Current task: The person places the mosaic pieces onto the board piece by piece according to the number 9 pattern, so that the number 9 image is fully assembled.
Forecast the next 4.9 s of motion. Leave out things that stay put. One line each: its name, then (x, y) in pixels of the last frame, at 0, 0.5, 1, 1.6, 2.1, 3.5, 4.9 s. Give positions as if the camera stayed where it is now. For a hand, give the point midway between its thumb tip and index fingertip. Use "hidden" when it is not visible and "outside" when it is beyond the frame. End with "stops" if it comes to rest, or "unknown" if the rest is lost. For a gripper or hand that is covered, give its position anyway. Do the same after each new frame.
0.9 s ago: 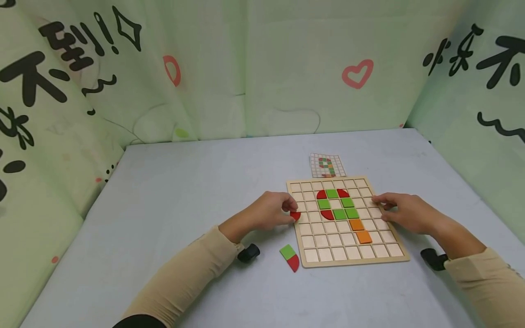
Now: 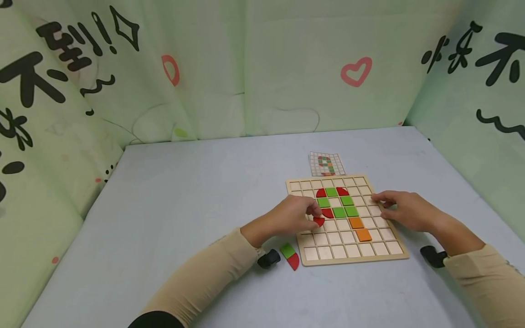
red quarter-circle tile: (319, 221) (332, 227) (346, 234) (356, 237) (364, 244) (365, 249) (366, 248)
left hand: (324, 221) (337, 226) (350, 232) (360, 236) (367, 242) (368, 244) (370, 236)

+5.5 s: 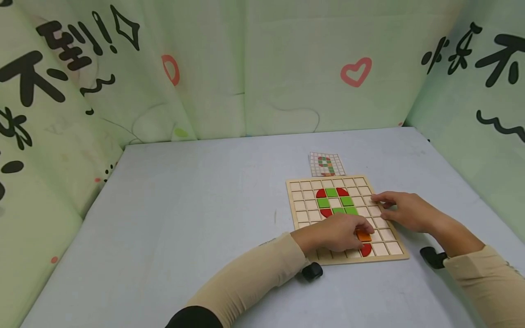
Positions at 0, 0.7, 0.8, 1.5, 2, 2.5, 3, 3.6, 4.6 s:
left hand: (371, 238) (370, 240) (370, 238) (368, 233) (367, 232) (366, 228) (344, 215) (317, 219) (295, 242)

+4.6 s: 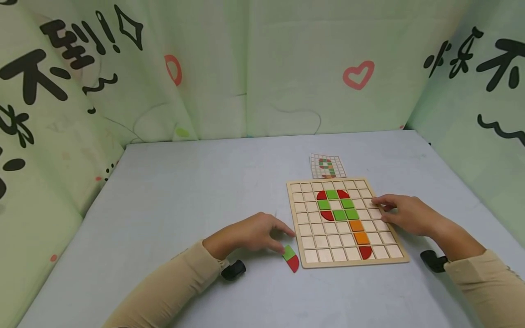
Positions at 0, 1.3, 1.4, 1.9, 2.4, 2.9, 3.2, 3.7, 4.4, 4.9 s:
green square tile: (288, 253) (286, 247) (286, 247) (288, 246) (289, 245) (290, 242) (295, 239) (311, 235) (334, 239) (346, 245)
left hand: (295, 243) (291, 243) (291, 242) (293, 245) (293, 242) (295, 240) (300, 238) (316, 234) (340, 237) (350, 242)

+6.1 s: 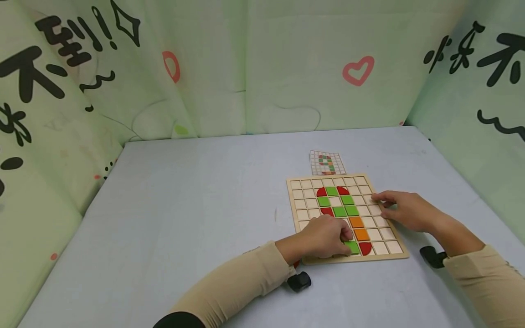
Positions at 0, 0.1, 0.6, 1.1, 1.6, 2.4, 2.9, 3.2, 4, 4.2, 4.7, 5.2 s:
left hand: (355, 246) (356, 246) (356, 246) (354, 244) (354, 246) (354, 244) (355, 245) (349, 242) (308, 249) (305, 254) (304, 258) (300, 253)

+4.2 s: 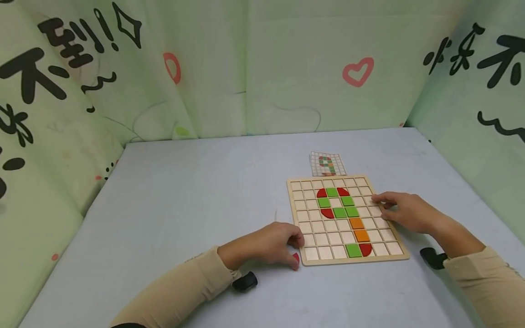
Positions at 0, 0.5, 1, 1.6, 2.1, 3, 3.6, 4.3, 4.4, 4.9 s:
red quarter-circle tile: (295, 259) (295, 259) (294, 255) (293, 250) (292, 248) (291, 246) (291, 245) (312, 242) (317, 242) (332, 245)
left hand: (305, 255) (304, 259) (300, 254) (299, 247) (299, 244) (300, 244) (301, 244) (320, 241) (324, 241) (339, 244)

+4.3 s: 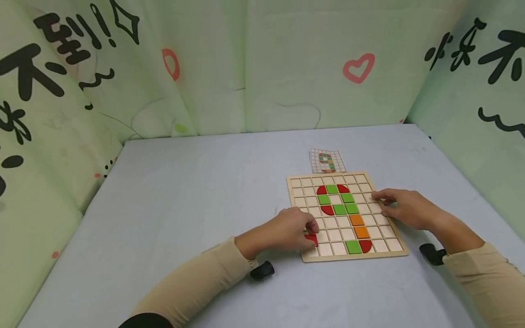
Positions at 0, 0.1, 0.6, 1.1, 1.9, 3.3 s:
red quarter-circle tile: (312, 240) (317, 239) (332, 242) (333, 245) (338, 246) hidden
left hand: (320, 238) (324, 238) (339, 241) (341, 242) (343, 243) unknown

